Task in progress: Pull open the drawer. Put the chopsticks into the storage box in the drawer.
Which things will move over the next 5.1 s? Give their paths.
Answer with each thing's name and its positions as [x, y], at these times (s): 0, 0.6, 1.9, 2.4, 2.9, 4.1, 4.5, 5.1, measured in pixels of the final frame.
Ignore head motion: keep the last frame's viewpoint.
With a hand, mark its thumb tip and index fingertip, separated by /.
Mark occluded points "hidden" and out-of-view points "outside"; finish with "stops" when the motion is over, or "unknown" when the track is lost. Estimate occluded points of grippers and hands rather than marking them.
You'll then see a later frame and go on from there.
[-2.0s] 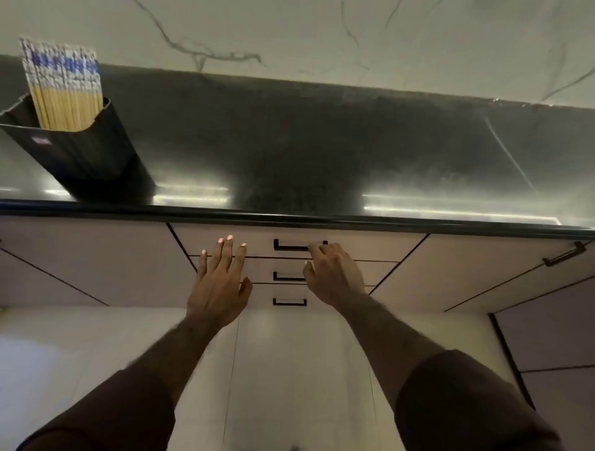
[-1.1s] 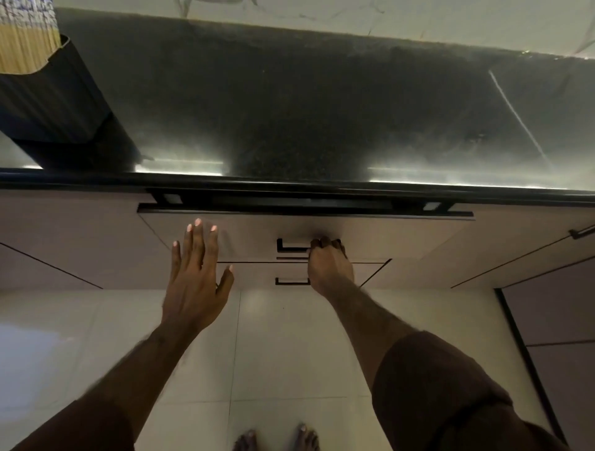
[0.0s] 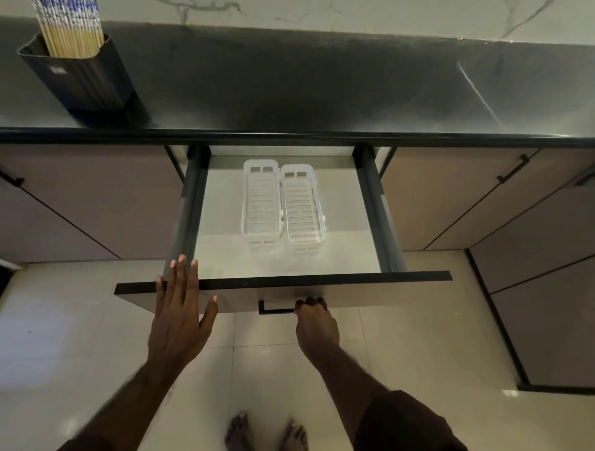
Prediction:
bunch of blue-patterned wooden chopsticks: hidden hidden hidden hidden [42, 27] [19, 8] outside [62, 43]
left hand: [217, 297]/[193, 262] [226, 309]/[204, 268] outside outside [43, 5]/[49, 2] outside outside outside
right hand: [298, 321]/[297, 306] [269, 310]/[275, 305] outside/[3, 31] outside [40, 18]/[48, 15] [16, 3]/outside outside [72, 85]/[71, 83]

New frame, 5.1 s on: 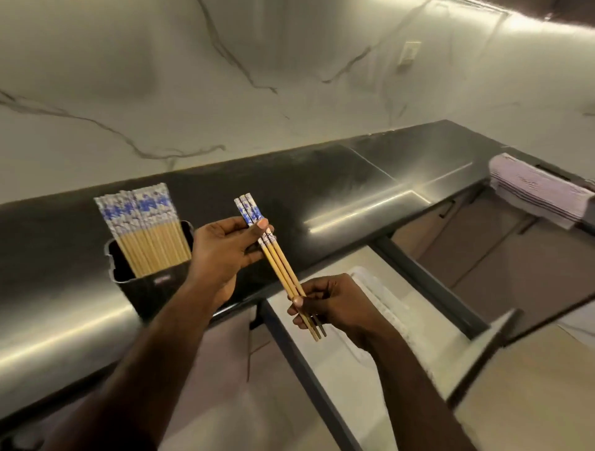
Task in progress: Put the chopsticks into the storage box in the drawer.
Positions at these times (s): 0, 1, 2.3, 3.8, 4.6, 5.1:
bunch of blue-patterned wooden chopsticks: [279, 265] [353, 318] [339, 326] hidden [339, 328] [339, 328]
bunch of blue-patterned wooden chopsticks: hidden hidden hidden hidden [117, 241] [95, 207]
left hand: [263, 224]/[263, 221] [345, 308]/[339, 305] [341, 325]/[337, 319] [84, 189]/[80, 174] [112, 211]/[104, 191] [81, 167]/[76, 143]
right hand: [295, 298]/[288, 295] [368, 332]/[364, 335] [354, 334]/[352, 330] [109, 202]/[100, 189] [116, 225]/[117, 217] [100, 204]/[102, 194]

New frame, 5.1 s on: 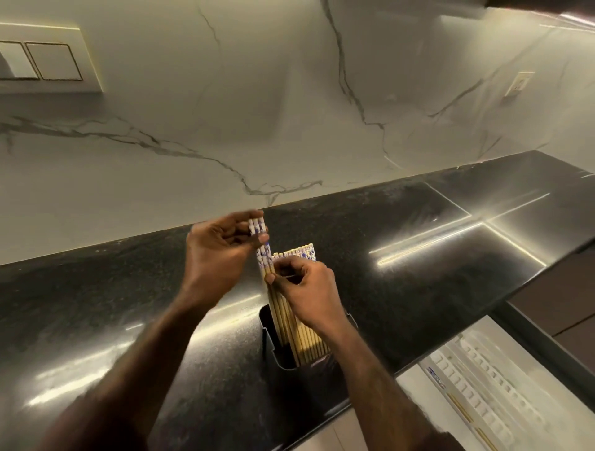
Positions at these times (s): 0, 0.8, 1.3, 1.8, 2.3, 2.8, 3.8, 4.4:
bunch of blue-patterned wooden chopsticks: [271, 284] [514, 341] [561, 393] [492, 392] [466, 400] [450, 404] [459, 407] [462, 399]
left hand: [266, 242]/[261, 214] [540, 289]/[544, 257] [569, 347]/[565, 324] [493, 361]/[477, 331] [469, 376]/[464, 366] [455, 374]/[448, 377] [460, 378]/[463, 372] [593, 374]/[585, 356]
right hand: [269, 276]/[268, 263] [550, 396]/[537, 391] outside/[591, 434] [524, 414]/[519, 418] [497, 412]/[495, 411] [475, 409]/[481, 415] [498, 408]/[493, 398] outside

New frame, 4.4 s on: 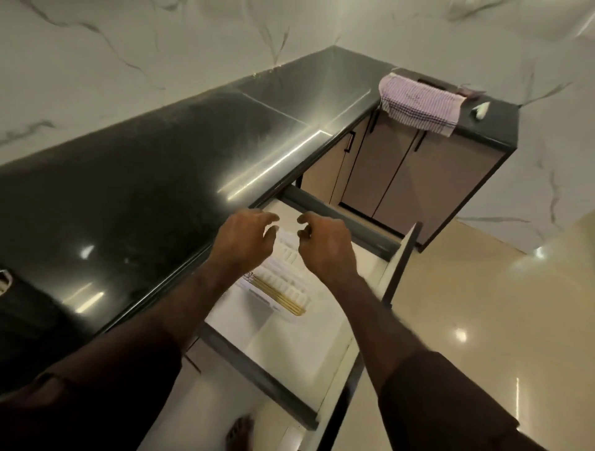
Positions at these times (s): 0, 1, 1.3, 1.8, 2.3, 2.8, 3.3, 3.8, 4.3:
bunch of blue-patterned wooden chopsticks: hidden hidden outside outside outside outside [237, 263] [302, 233] [286, 266]
left hand: [278, 224]/[278, 212] outside outside outside outside outside [229, 174]/[218, 133] [283, 187]/[275, 170] [266, 246]/[254, 233]
right hand: [301, 233]/[298, 216] outside outside outside outside outside [239, 263]/[234, 259] [311, 259]/[307, 259] [300, 279]/[298, 283]

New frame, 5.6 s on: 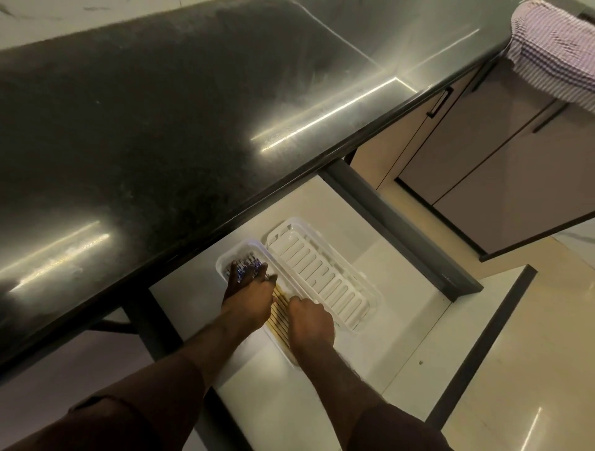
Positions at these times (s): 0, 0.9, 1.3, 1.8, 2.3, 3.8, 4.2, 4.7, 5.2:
bunch of blue-patterned wooden chopsticks: [282, 307] [289, 328] [289, 328] hidden hidden hidden hidden hidden hidden
bunch of blue-patterned wooden chopsticks: hidden hidden hidden hidden outside hidden hidden hidden [395, 320]
left hand: [269, 299]/[272, 269] [280, 279]/[272, 239] unknown
right hand: [279, 321]/[290, 305] [298, 287]/[308, 265] [111, 364]/[119, 257] unknown

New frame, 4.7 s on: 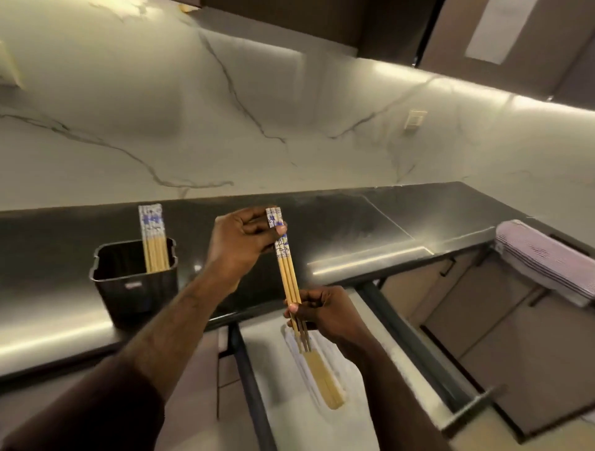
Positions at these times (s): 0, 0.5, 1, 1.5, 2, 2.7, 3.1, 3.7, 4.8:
bunch of blue-patterned wooden chopsticks: [289, 279] [390, 320] [369, 332] [350, 356] [346, 366] [347, 364] [358, 365] [358, 365] hidden
left hand: [284, 231]/[280, 211] [387, 290]/[379, 276] [367, 308]/[361, 306] [351, 343]/[338, 321] [354, 359]/[340, 349] [351, 361]/[341, 356] [369, 340]/[363, 331] [375, 269]/[361, 237] [128, 221]/[119, 195]
right hand: [290, 305]/[285, 302] [390, 342]/[386, 342] [369, 346]/[369, 350] [354, 366]/[352, 371] [353, 366]/[354, 375] [355, 364]/[354, 362] [382, 345]/[378, 339] [384, 277]/[381, 266] [139, 230]/[143, 218]

